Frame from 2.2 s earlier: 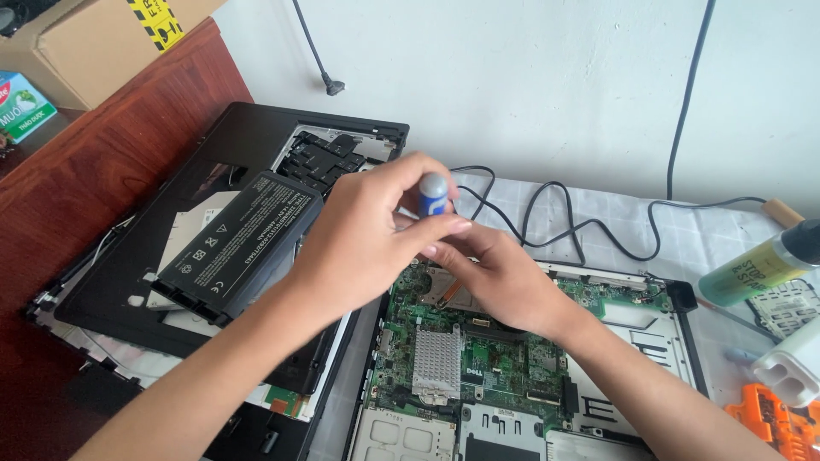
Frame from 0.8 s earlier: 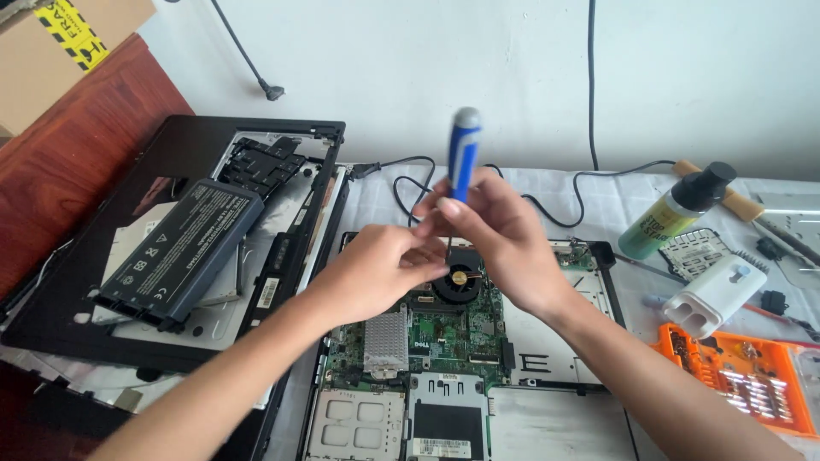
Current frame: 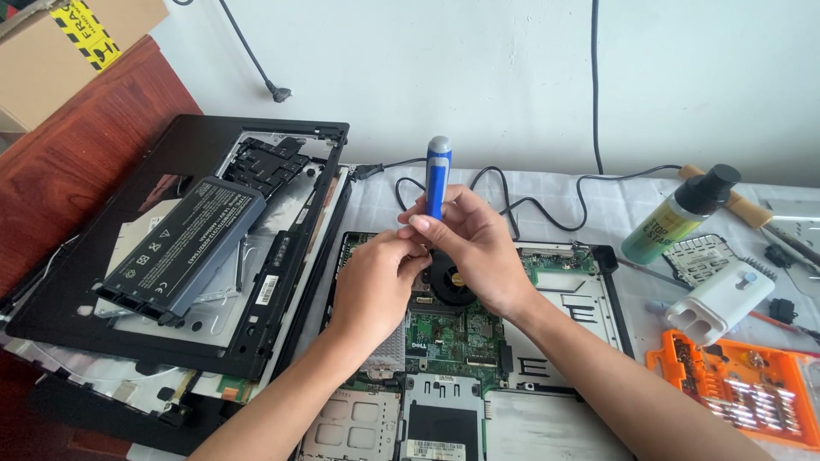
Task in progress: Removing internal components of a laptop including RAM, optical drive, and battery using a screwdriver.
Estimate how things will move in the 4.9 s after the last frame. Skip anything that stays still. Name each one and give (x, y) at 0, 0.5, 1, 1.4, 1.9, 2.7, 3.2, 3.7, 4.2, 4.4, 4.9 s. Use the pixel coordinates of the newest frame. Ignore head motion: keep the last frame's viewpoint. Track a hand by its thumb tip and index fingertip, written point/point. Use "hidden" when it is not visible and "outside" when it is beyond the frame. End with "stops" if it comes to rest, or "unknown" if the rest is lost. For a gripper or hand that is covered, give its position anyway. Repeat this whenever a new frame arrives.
blue and grey screwdriver: (434, 202) (431, 206) (414, 202) (418, 211) (428, 194) (422, 192) (434, 196) (434, 200) (433, 199) (424, 201) (419, 203)
left hand: (423, 260)/(429, 262) (422, 261)/(427, 262) (431, 200)/(426, 171) (438, 196)/(466, 164) (453, 204)/(430, 172) (461, 202)/(422, 182) (444, 204)/(437, 164) (434, 197)/(455, 161) (449, 210)/(437, 175) (435, 205)/(426, 165) (428, 208)/(420, 166)
right hand: (418, 218)/(418, 204) (406, 228)/(417, 215) (411, 234)/(393, 225) (412, 240)/(404, 244) (414, 232)/(410, 203) (412, 233)/(411, 221) (420, 234)/(411, 227) (431, 229)/(415, 221) (424, 233)/(406, 214) (426, 237)/(406, 211) (415, 240)/(400, 220)

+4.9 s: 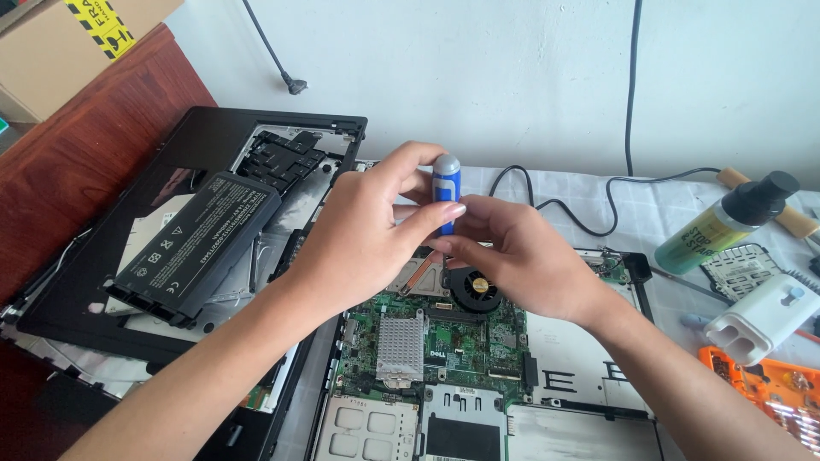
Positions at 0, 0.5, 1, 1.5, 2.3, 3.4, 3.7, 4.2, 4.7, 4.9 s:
blue and grey screwdriver: (446, 205) (444, 207) (441, 216) (440, 223) (443, 210) (452, 213) (461, 217) (405, 226) (411, 271) (412, 271)
left hand: (457, 211)/(449, 165) (447, 202)/(455, 158) (431, 206)/(476, 164) (468, 206)/(467, 173) (481, 220)/(481, 144) (455, 207)/(474, 157) (460, 220)/(489, 173) (421, 230)/(424, 225) (414, 288)/(415, 261) (415, 289)/(414, 261)
right hand: (440, 243)/(423, 222) (436, 241)/(425, 226) (426, 253)/(442, 238) (429, 263)/(415, 230) (452, 236)/(448, 238) (455, 246)/(431, 212) (448, 251)/(421, 223) (464, 257)/(459, 265) (453, 264)/(456, 270) (449, 265)/(453, 271)

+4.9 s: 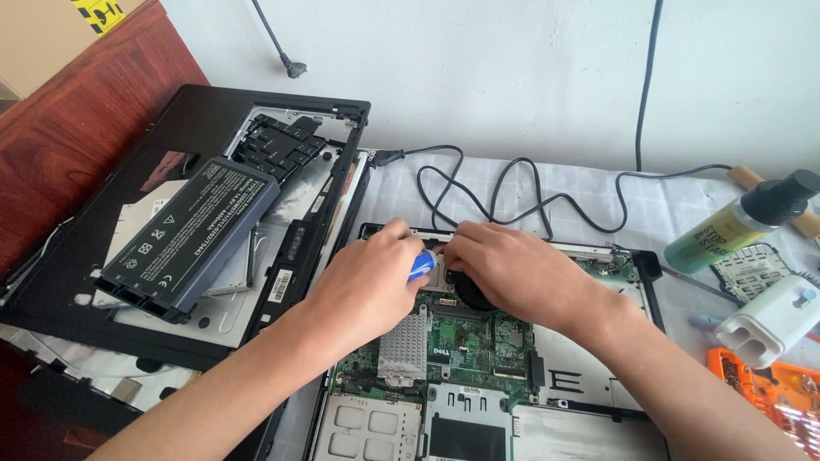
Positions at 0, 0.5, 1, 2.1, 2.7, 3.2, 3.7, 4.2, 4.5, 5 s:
blue and grey screwdriver: (416, 266) (417, 267) (415, 285) (417, 293) (421, 293) (410, 247) (432, 202) (427, 202) (429, 203) (429, 218)
left hand: (419, 285)/(418, 255) (420, 286)/(418, 256) (416, 306)/(407, 274) (409, 300)/(408, 280) (399, 301)/(409, 279) (449, 249)/(419, 258) (470, 184)/(446, 189) (468, 185)/(444, 189) (468, 186)/(446, 182) (458, 214)/(427, 218)
right hand: (455, 261)/(459, 267) (458, 264)/(459, 272) (768, 348)/(750, 348) (513, 295)/(508, 296) (455, 272)/(450, 280) (455, 276)/(446, 279) (462, 274)/(441, 282) (454, 271)/(434, 272) (453, 269)/(436, 273) (457, 275)/(454, 278)

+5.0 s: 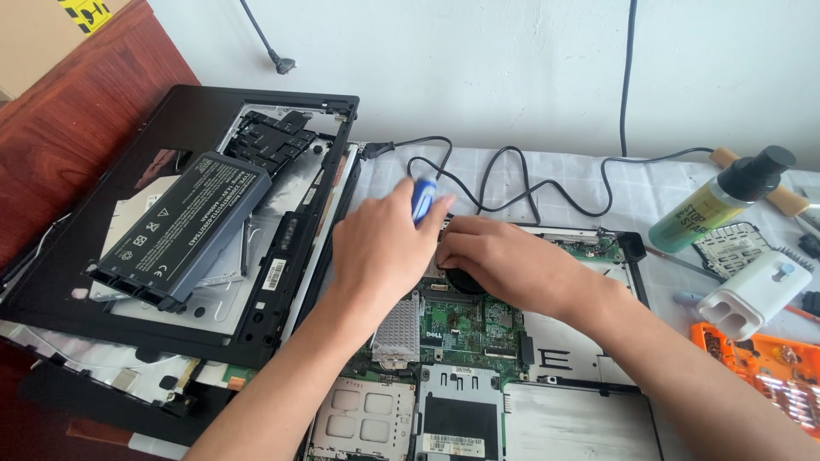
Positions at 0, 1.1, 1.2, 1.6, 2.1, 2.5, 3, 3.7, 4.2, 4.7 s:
blue and grey screwdriver: (420, 205) (417, 224) (417, 224) (417, 224) (418, 225) (417, 225) (418, 225) (420, 234) (420, 233) (421, 216)
left hand: (448, 199)/(419, 205) (437, 224)/(404, 235) (436, 225)/(404, 235) (436, 224)/(402, 234) (436, 226)/(405, 235) (436, 226)/(403, 236) (435, 225)/(406, 235) (448, 229)/(404, 248) (451, 229)/(405, 253) (457, 206)/(417, 230)
right hand: (449, 260)/(447, 263) (442, 260)/(448, 268) (443, 260)/(450, 268) (444, 259)/(448, 268) (451, 261)/(444, 264) (451, 257)/(448, 262) (446, 263)/(448, 265) (709, 302)/(698, 307) (760, 352)/(713, 343) (510, 276)/(501, 265)

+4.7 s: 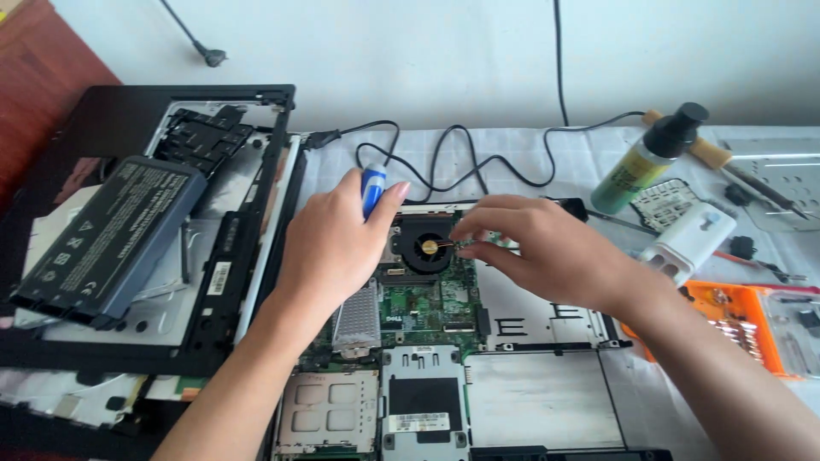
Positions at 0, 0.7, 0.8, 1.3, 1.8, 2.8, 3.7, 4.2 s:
blue and grey screwdriver: (370, 200) (394, 232) (397, 237) (422, 201) (482, 219) (491, 246) (490, 233) (472, 237)
left hand: (404, 187)/(368, 215) (406, 244)/(402, 220) (408, 249)/(406, 222) (450, 201)/(445, 204) (506, 240)/(490, 167) (536, 274)/(479, 234) (491, 249)/(506, 205) (504, 262)/(489, 206)
right hand: (463, 250)/(454, 240) (460, 261)/(449, 236) (464, 261)/(451, 237) (466, 296)/(440, 263) (468, 300)/(450, 293) (479, 282)/(508, 294) (493, 270)/(470, 265) (478, 276)/(466, 254)

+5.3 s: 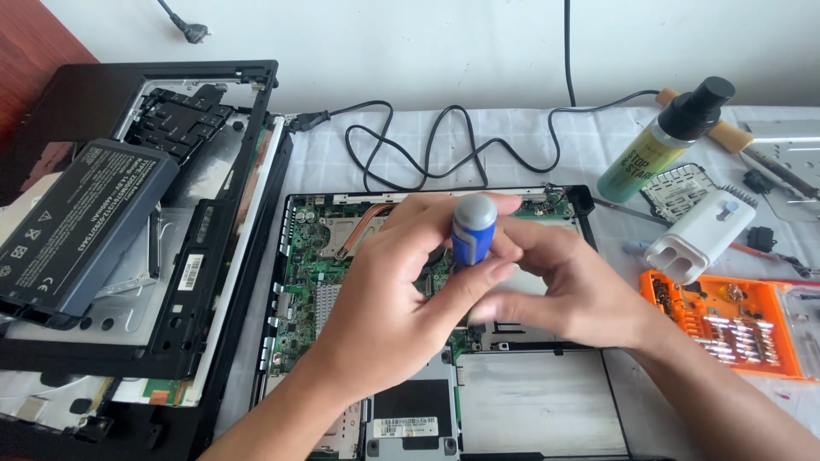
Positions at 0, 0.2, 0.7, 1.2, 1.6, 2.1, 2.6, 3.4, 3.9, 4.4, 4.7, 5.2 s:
blue and grey screwdriver: (471, 243) (491, 226) (443, 223) (410, 203) (407, 204) (407, 204) (409, 203) (419, 208) (449, 192) (463, 193) (459, 207) (457, 205)
left hand: (504, 262)/(507, 253) (484, 254)/(495, 200) (490, 243)/(459, 228) (450, 213)/(437, 207) (448, 211)/(432, 206) (446, 212)/(432, 206) (446, 211)/(433, 205) (452, 217)/(440, 197) (446, 215)/(450, 148) (463, 228)/(466, 161) (469, 235)/(447, 191) (466, 226)/(444, 174)
right hand: (475, 313)/(481, 281) (484, 276)/(449, 252) (479, 302)/(478, 305) (469, 298)/(469, 306) (470, 298)/(465, 306) (479, 285)/(471, 303) (480, 271)/(474, 275) (431, 251)/(420, 248) (440, 250)/(430, 250) (445, 248)/(441, 245) (442, 251)/(433, 224) (445, 247)/(437, 228)

